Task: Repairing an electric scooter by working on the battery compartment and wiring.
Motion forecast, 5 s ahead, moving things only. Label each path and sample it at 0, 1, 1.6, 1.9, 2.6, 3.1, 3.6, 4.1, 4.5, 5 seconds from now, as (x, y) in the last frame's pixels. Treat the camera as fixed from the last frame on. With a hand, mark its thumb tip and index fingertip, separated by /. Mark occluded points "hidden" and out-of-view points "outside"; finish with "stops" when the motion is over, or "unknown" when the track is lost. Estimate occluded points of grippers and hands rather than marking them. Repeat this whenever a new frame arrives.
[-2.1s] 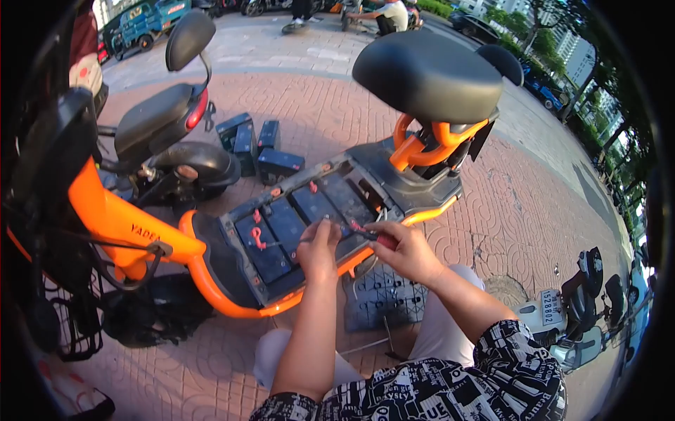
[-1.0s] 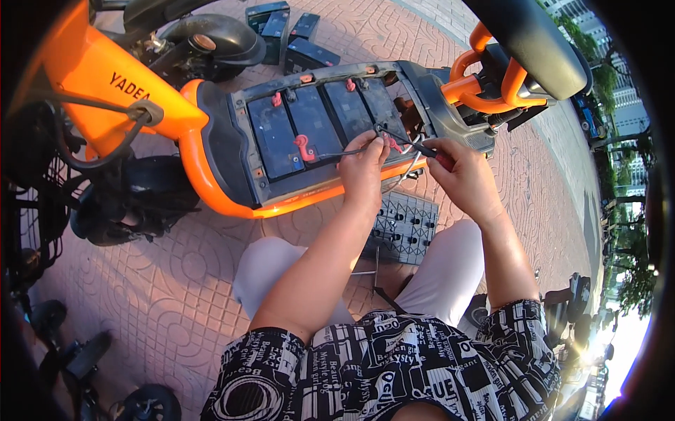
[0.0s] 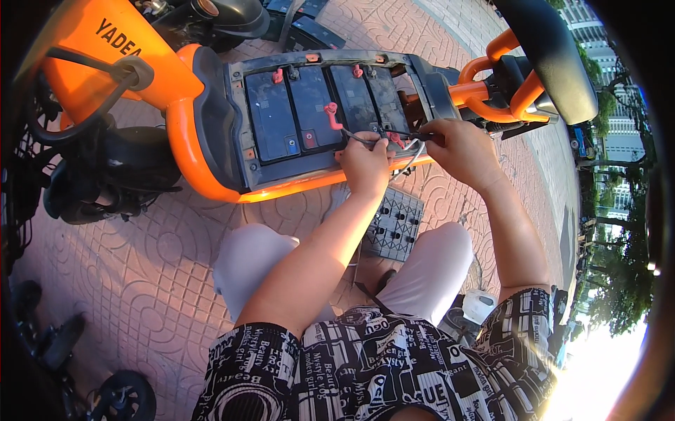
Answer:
red-handled screwdriver: (417, 136) (416, 137) (413, 138) (411, 134) (396, 124) (384, 117) (393, 115) (392, 116) (393, 117) (398, 116)
black jumper cable with red cap: (351, 136) (346, 129) (346, 131) (344, 128) (324, 130) (344, 144) stops
left hand: (384, 141)/(379, 139) (378, 144)/(375, 145) (374, 146)/(373, 145) (371, 142)/(369, 142) (334, 119)/(331, 125) (310, 128)/(306, 123) (312, 132)/(302, 125) (301, 128)/(301, 125) (297, 128)/(301, 124) (295, 130)/(301, 125)
right hand: (433, 144)/(428, 134) (430, 147)/(425, 140) (426, 147)/(422, 139) (423, 143)/(420, 137) (403, 141)/(395, 127) (404, 127)/(391, 110) (404, 116)/(398, 96) (402, 116)/(400, 99) (404, 114)/(403, 98) (403, 109)/(405, 93)

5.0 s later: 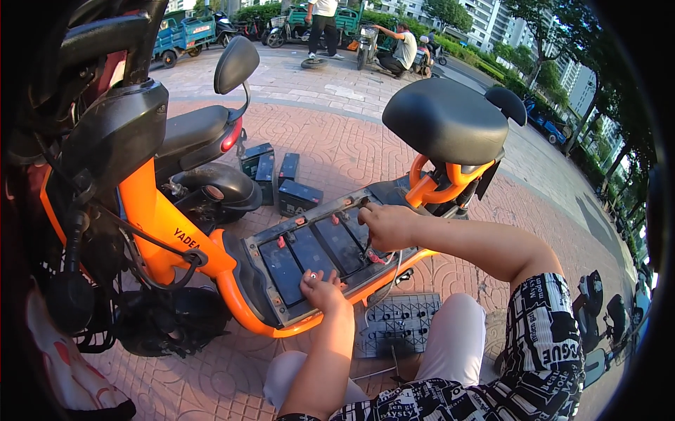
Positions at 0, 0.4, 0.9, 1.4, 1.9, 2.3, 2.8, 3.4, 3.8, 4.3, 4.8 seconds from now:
red-handled screwdriver: (369, 242) (370, 242) (370, 240) (371, 243) (377, 237) (380, 224) (370, 243) stops
right hand: (370, 236)/(368, 223) (369, 234)/(367, 221) (367, 230)/(376, 222) (371, 232)/(375, 224) (376, 232)/(380, 225) (383, 225)/(381, 212) (371, 236)/(371, 225) stops

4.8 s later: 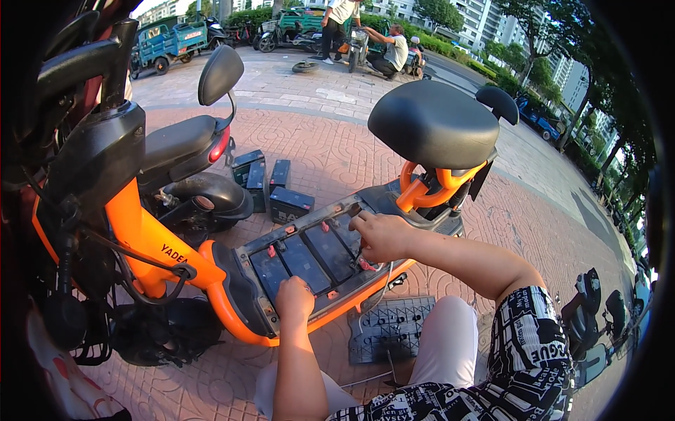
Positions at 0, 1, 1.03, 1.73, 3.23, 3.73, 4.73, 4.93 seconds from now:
red-handled screwdriver: (362, 250) (361, 249) (360, 249) (381, 251) (381, 355) (382, 347) (398, 339) (400, 341)
black jumper cable with red cap: (333, 286) (334, 285) (334, 285) (330, 281) (314, 299) (317, 289) (306, 284) (311, 287)
left hand: (306, 288)/(303, 288) (306, 287)/(303, 287) (306, 287)/(303, 287) (300, 284)/(296, 283) (287, 302)/(285, 302) (289, 296)/(286, 293) (285, 289)/(283, 287) (288, 290)/(286, 288)
right hand: (361, 244)/(360, 231) (362, 243)/(365, 231) (362, 244)/(364, 232) (374, 246)/(370, 218) (389, 347)/(388, 346) (389, 343)/(388, 344) (401, 336)/(403, 337) (399, 343)/(401, 343)

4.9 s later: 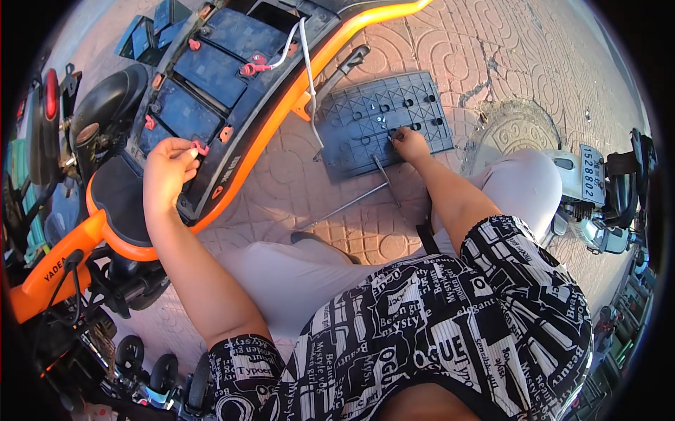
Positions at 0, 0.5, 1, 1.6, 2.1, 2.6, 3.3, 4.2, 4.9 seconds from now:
red-handled screwdriver: (394, 137) (390, 136) (377, 139) (202, 251) (200, 267) (292, 180) (273, 152) (210, 117) (211, 116)
black jumper cable with red cap: (221, 126) (237, 114) (237, 110) (245, 95) (238, 100) (237, 107) (235, 119) (219, 134) (222, 130)
left hand: (192, 151)/(192, 149) (208, 138)/(206, 137) (210, 134)/(205, 135) (213, 134)/(209, 126) (211, 137)/(211, 127) (206, 134)/(204, 133) (204, 147)/(205, 142) (207, 146)/(208, 137) unknown
right hand: (393, 140)/(396, 138) (396, 133)/(397, 128) (383, 137)/(384, 131) (199, 262)/(188, 261) (198, 269)/(187, 266) (287, 190)/(283, 184) (266, 177)/(275, 165) (208, 133)/(208, 126) (209, 132)/(211, 126)

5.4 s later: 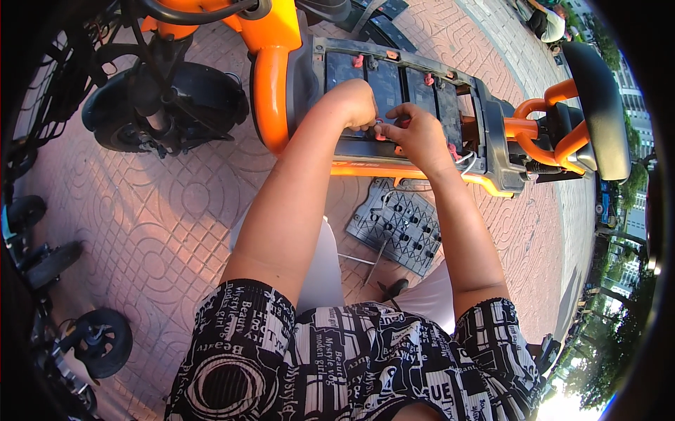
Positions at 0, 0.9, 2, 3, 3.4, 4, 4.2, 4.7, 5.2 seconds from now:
red-handled screwdriver: (401, 123) (420, 113) (428, 105) (421, 108) (405, 114) (390, 114) (394, 114) (393, 120) (394, 120)
black jumper cable with red cap: (380, 135) (397, 141) (401, 142) (400, 141) (382, 147) (385, 140) (388, 143) (386, 141) (371, 138)
right hand: (384, 127)/(391, 123) (469, 79)/(444, 94) (446, 92)/(449, 84) (442, 94)/(445, 89) (413, 116)/(421, 103) (396, 105)/(404, 88) (393, 102)/(405, 85) (397, 112)/(409, 94) (391, 109)/(405, 91)

